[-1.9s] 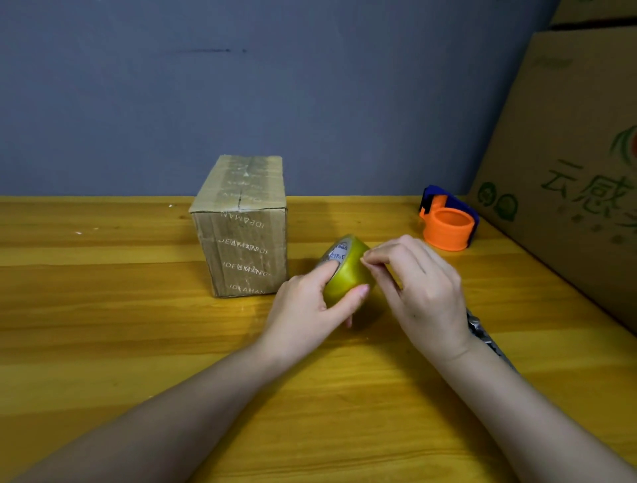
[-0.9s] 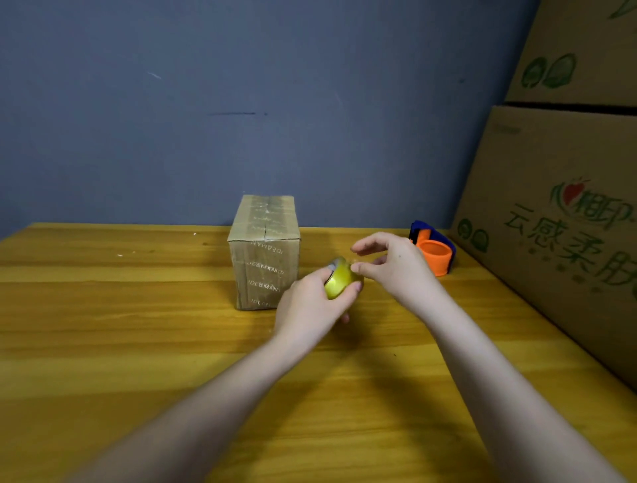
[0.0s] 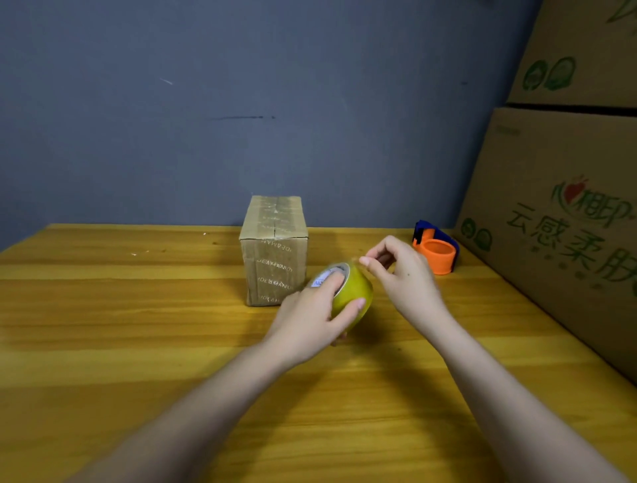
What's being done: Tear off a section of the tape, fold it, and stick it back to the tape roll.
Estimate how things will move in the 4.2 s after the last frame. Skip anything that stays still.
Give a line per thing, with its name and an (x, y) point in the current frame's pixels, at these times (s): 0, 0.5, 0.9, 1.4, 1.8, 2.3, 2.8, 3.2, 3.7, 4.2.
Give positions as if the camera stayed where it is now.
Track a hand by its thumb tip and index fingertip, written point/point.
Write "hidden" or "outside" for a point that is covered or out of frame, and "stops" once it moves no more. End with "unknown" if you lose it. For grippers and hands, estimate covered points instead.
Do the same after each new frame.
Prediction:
yellowish clear tape roll: (344, 293) (337, 311) (345, 307) (335, 308) (342, 311) (340, 312) (332, 302) (331, 298) (325, 293) (326, 297)
left hand: (362, 296)/(352, 287) (355, 274)/(353, 290) (362, 298)/(360, 299) (352, 282)/(348, 292) (355, 273)/(354, 282) (350, 218)/(340, 199) (340, 201)/(339, 204) (327, 192)/(325, 207) (313, 192)/(315, 214) (314, 195)/(324, 207)
right hand: (359, 257)/(367, 262) (361, 240)/(370, 243) (377, 223)/(385, 229) (371, 224)/(381, 227) (358, 199)/(367, 203) (347, 201)/(354, 199) (345, 197)/(350, 185) (344, 203)/(351, 191) (343, 206)/(345, 207) (332, 207)/(329, 200)

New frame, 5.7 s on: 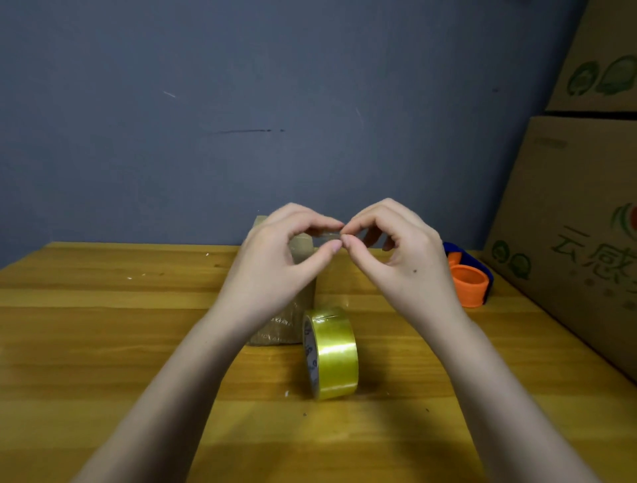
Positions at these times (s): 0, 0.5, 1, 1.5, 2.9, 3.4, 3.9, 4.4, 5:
yellowish clear tape roll: (331, 355) (331, 353) (331, 353) (335, 353) (355, 353) (358, 354) (342, 364) (349, 373) (353, 376)
left hand: (339, 240)/(345, 226) (332, 233)/(338, 240) (336, 234)/(328, 244) (324, 248)/(313, 288) (377, 352)/(369, 371) (391, 387)/(348, 390) (378, 381)/(365, 323) (382, 420)/(366, 366) (390, 430)/(365, 381)
right hand: (344, 233)/(345, 235) (349, 231)/(348, 227) (343, 236)/(343, 239) (355, 230)/(353, 233) (392, 284)/(384, 288) (369, 313)/(361, 318) (342, 321)/(327, 299) (364, 300)/(336, 305) (371, 304)/(344, 322)

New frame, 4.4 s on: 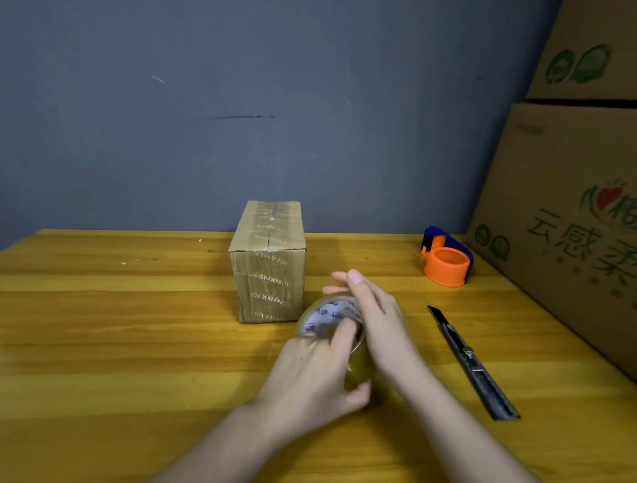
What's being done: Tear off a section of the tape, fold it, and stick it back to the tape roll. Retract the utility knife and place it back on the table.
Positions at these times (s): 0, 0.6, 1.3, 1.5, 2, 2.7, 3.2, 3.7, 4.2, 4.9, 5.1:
yellowish clear tape roll: (335, 341) (339, 343) (349, 345) (363, 319) (390, 270) (398, 266) stops
black and silver utility knife: (471, 361) (471, 361) (471, 361) (471, 361) (471, 361) (471, 361) (471, 361) (475, 365) (450, 341) (369, 288) (374, 287)
left hand: (366, 381)/(352, 336) (373, 391)/(351, 349) (376, 396)/(362, 349) (388, 369)/(374, 343) (405, 275)/(397, 263) (404, 275)/(407, 265) (434, 295)/(422, 268) (471, 345)/(455, 333) (455, 333)/(446, 314) (363, 306)/(364, 328) (369, 310)/(374, 332)
right hand: (350, 274)/(324, 282) (356, 279)/(331, 296) (358, 273)/(329, 299) (385, 259)/(352, 280) (430, 228)/(425, 227) (425, 262)/(425, 253) (439, 274)/(428, 267) (448, 344)/(470, 339) (441, 328)/(445, 330) (359, 289)/(346, 292) (367, 285)/(350, 294)

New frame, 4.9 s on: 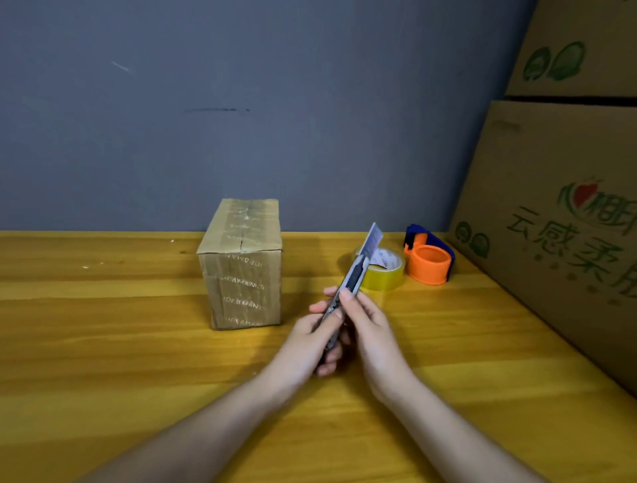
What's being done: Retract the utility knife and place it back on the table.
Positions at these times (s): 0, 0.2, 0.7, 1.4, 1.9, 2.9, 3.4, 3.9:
black and silver utility knife: (348, 290) (354, 289) (351, 290) (340, 302) (340, 304) (338, 278) (324, 270) (323, 273)
left hand: (343, 309)/(344, 333) (349, 313)/(354, 336) (352, 315)/(356, 334) (352, 332)/(362, 334) (350, 348)/(366, 330) (334, 318)/(329, 282) (319, 293)/(320, 278) (319, 288)/(315, 274)
right hand: (339, 291)/(324, 295) (346, 287)/(329, 297) (340, 293)/(325, 290) (331, 308)/(319, 293) (326, 328)/(320, 287) (324, 299)/(342, 275) (325, 280)/(330, 272) (328, 277)/(331, 274)

